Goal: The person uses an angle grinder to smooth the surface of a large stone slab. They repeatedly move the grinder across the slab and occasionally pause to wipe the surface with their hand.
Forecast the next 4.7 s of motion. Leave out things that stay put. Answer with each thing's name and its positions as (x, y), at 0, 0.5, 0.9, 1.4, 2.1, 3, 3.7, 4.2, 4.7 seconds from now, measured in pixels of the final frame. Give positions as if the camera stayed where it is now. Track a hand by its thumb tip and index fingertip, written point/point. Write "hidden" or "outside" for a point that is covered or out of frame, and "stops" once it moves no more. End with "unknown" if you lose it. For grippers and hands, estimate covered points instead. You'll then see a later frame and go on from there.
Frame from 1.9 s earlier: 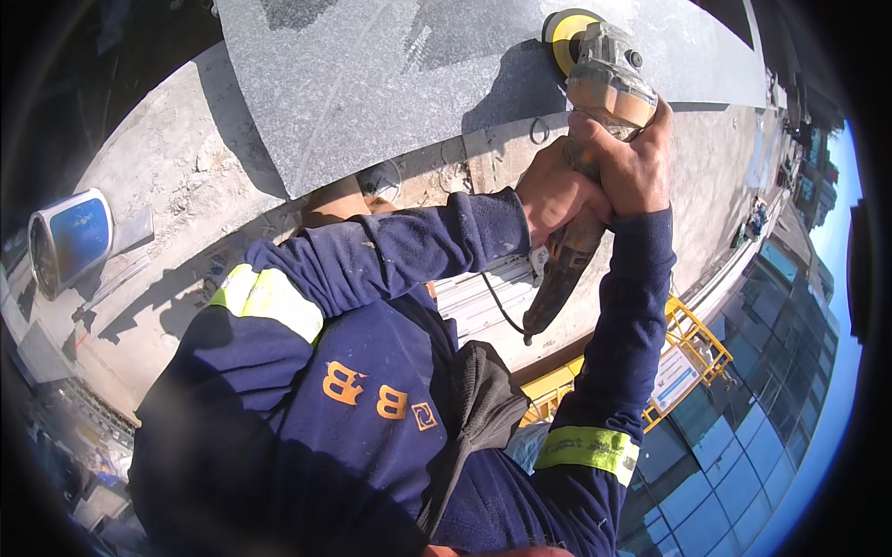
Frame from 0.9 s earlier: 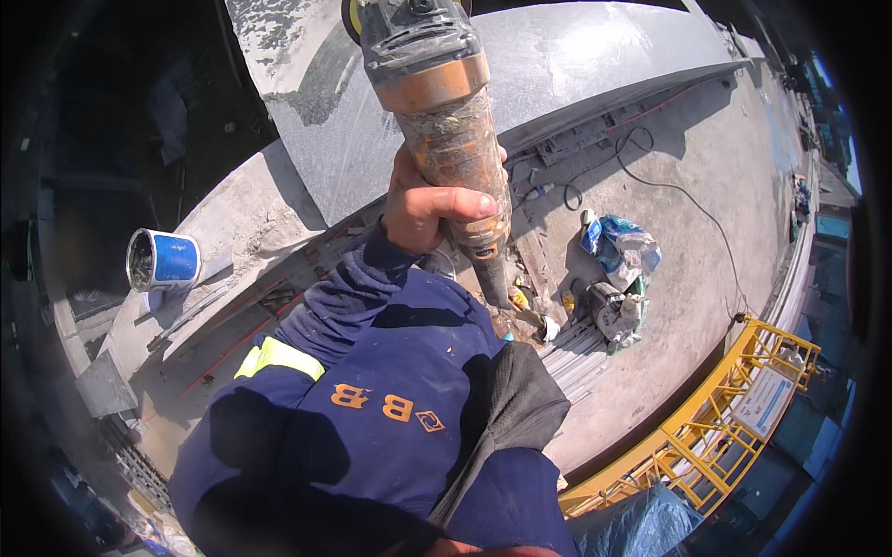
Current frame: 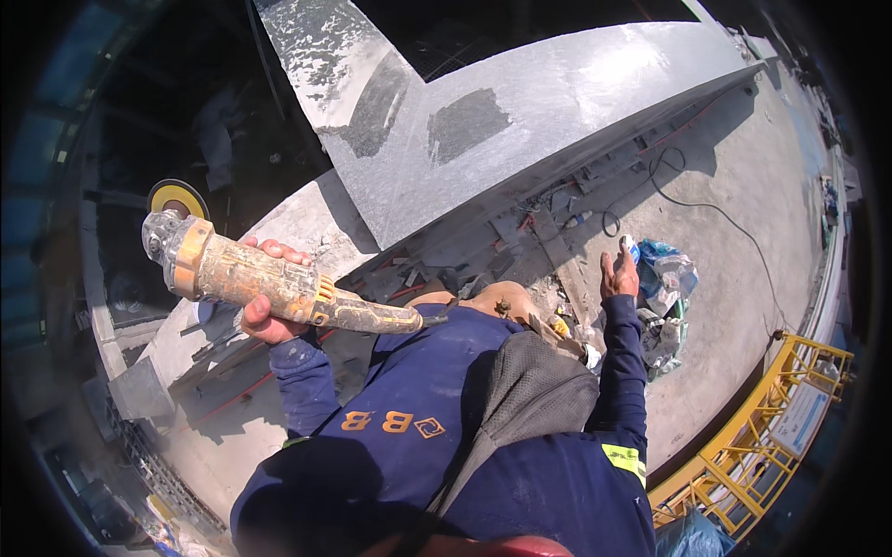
orange angle grinder with yellow disc: (259, 280) (254, 300) (267, 333) (274, 342) (289, 313) (323, 264) (585, 171) (654, 191) (611, 168)
left hand: (261, 306)/(252, 234) (262, 329)/(237, 253) (278, 365)/(240, 291) (283, 370)/(246, 305) (294, 344)/(261, 272) (337, 286)/(305, 223) (605, 207)/(588, 155) (663, 229)/(655, 175) (617, 176)/(617, 162)
right hand: (604, 254)/(621, 245) (480, 116)/(484, 84) (465, 107)/(476, 75) unknown

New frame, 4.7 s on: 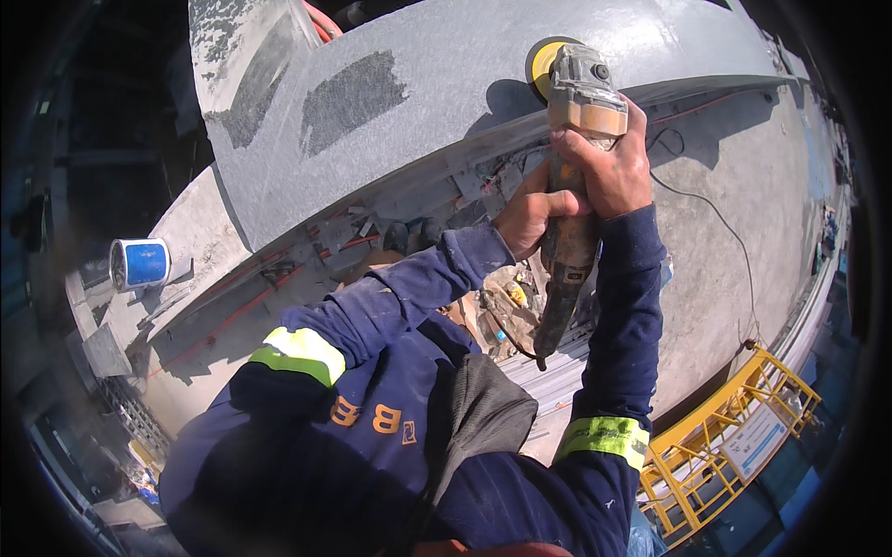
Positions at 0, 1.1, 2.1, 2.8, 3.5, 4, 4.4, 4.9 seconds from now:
orange angle grinder with yellow disc: (577, 174) (573, 161) (562, 198) (556, 201) (546, 156) (526, 162) (529, 159) (495, 135)
left hand: (580, 194)/(591, 163) (534, 132)/(579, 128) (516, 164)/(565, 156) (517, 170)/(560, 160) (501, 108)/(554, 117) (473, 112)/(528, 116) (478, 105)/(537, 118) (429, 88)/(486, 81)
right hand: (560, 134)/(608, 102) (537, 116)/(585, 87) (526, 149)/(576, 105) (520, 153)/(580, 104) (500, 108)/(554, 64) (481, 102)/(547, 69) (488, 96)/(555, 76) (455, 81)/(516, 46)

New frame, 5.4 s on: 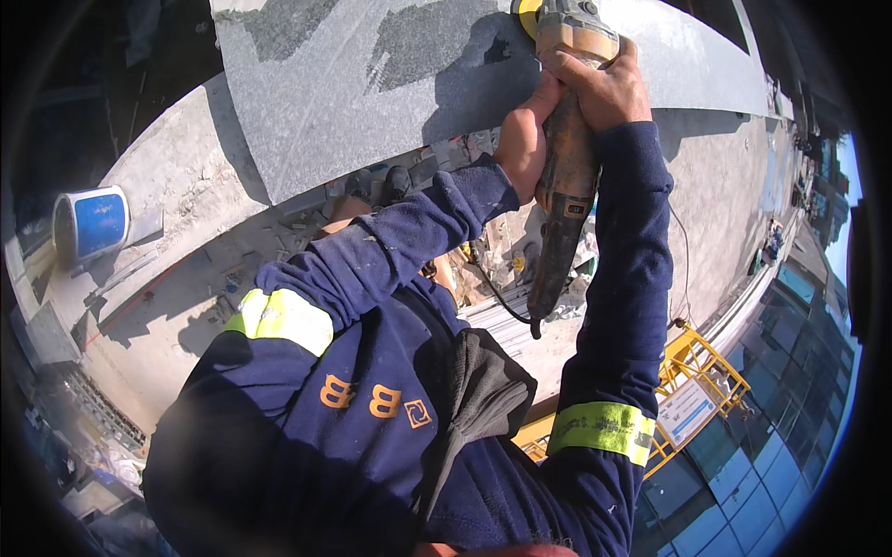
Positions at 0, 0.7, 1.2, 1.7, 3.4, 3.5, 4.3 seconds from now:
orange angle grinder with yellow disc: (573, 125) (561, 85) (564, 80) (558, 78) (534, 62) (534, 62) (536, 100)
left hand: (538, 65)/(581, 78) (520, 17)/(572, 36) (526, 18)/(573, 38) (520, 9)/(564, 30) outside/(531, 7) outside/(536, 10) (487, 32)/(545, 48)
right hand: (551, 60)/(604, 46) outside outside outside outside outside (493, 24)/(558, 6)

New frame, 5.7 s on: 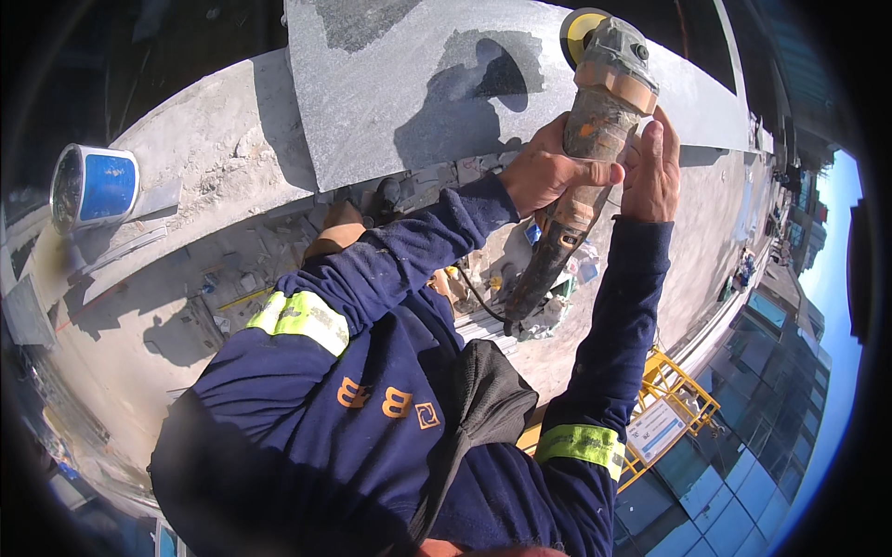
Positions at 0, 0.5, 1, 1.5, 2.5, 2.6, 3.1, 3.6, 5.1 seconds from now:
orange angle grinder with yellow disc: (595, 146) (169, 225) (143, 392) (128, 380) (132, 391) (140, 398) (128, 413) (122, 333) (663, 210)
left hand: (615, 169)/(609, 135) (165, 274)/(157, 121) (128, 435)/(93, 324) (100, 425)/(73, 307) (129, 451)/(71, 334) (135, 463)/(73, 343) (109, 463)/(66, 348) (103, 414)/(57, 243) (644, 275)/(642, 207)
right hand: (650, 129)/(649, 118) (380, 95)/(399, 35) (630, 56)/(650, 57) (639, 95)/(657, 88) (665, 124)/(672, 127) (635, 143)/(631, 148) (519, 256)/(521, 256) (528, 244)/(529, 246) (688, 174)/(716, 174)

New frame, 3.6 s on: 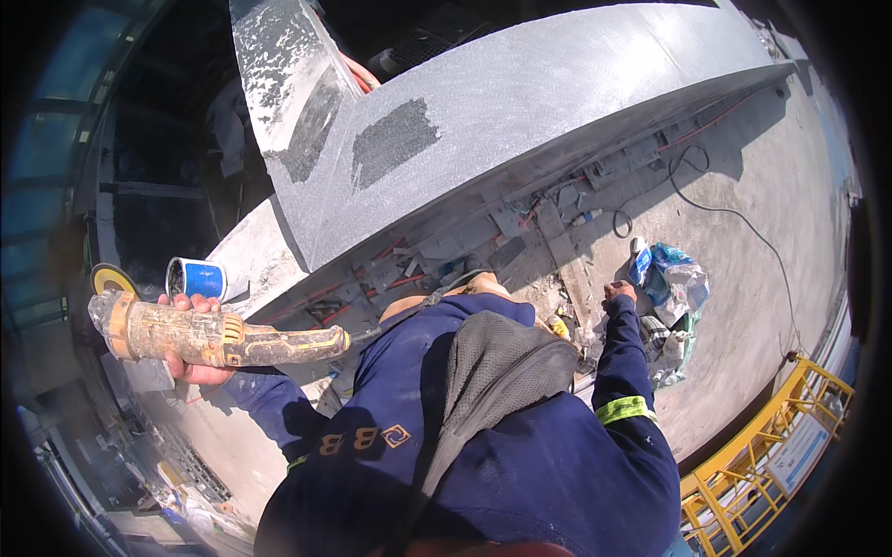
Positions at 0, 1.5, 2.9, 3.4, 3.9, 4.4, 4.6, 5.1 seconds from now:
orange angle grinder with yellow disc: (188, 337) (604, 177) (505, 209) (491, 214) (432, 216) (453, 226) (490, 225) (520, 198)
left hand: (167, 366)/(161, 294) (605, 266)/(595, 189) (529, 254)/(525, 218) (517, 258)/(513, 217) (463, 256)/(455, 199) (479, 270)/(472, 218) (511, 278)/(506, 229) (534, 258)/(545, 204)
right hand: (604, 284)/(608, 286) (587, 118)/(653, 92) (471, 172)/(525, 115) (452, 178)/(509, 116) (391, 183)/(461, 101) (419, 192)/(479, 120) (462, 187)/(524, 125) (496, 158)/(555, 99)

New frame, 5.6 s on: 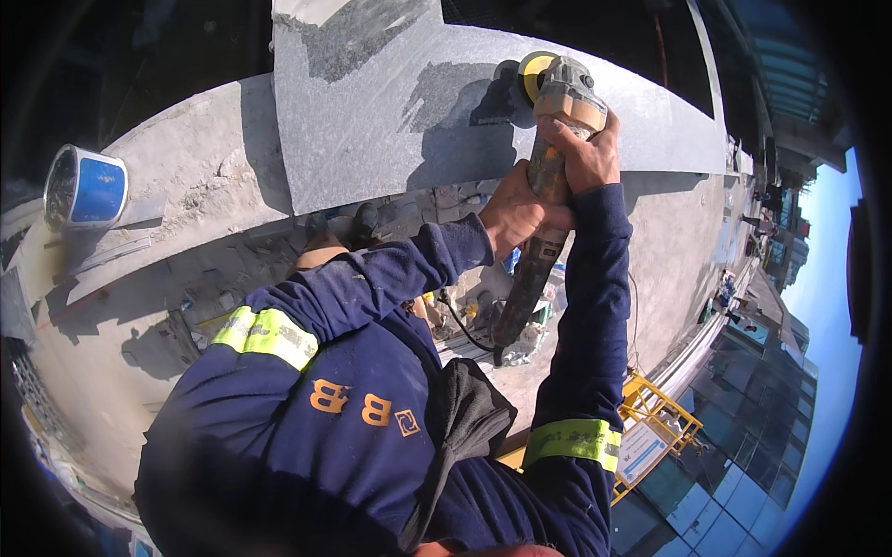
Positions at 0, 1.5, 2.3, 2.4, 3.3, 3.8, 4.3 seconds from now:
orange angle grinder with yellow disc: (555, 167) (517, 146) (507, 154) (493, 154) (543, 155) (540, 156) (530, 155)
left hand: (573, 226)/(572, 188) (546, 198)/(544, 160) (536, 204)/(536, 168) (527, 205)/(527, 168) (565, 205)/(566, 181) (564, 207)/(564, 182) (560, 205)/(559, 182)
right hand: (543, 125)/(595, 106) (493, 100)/(545, 73) (483, 106)/(540, 73) (471, 109)/(528, 68) (524, 106)/(572, 90) (521, 109)/(571, 89) (515, 111)/(564, 88)

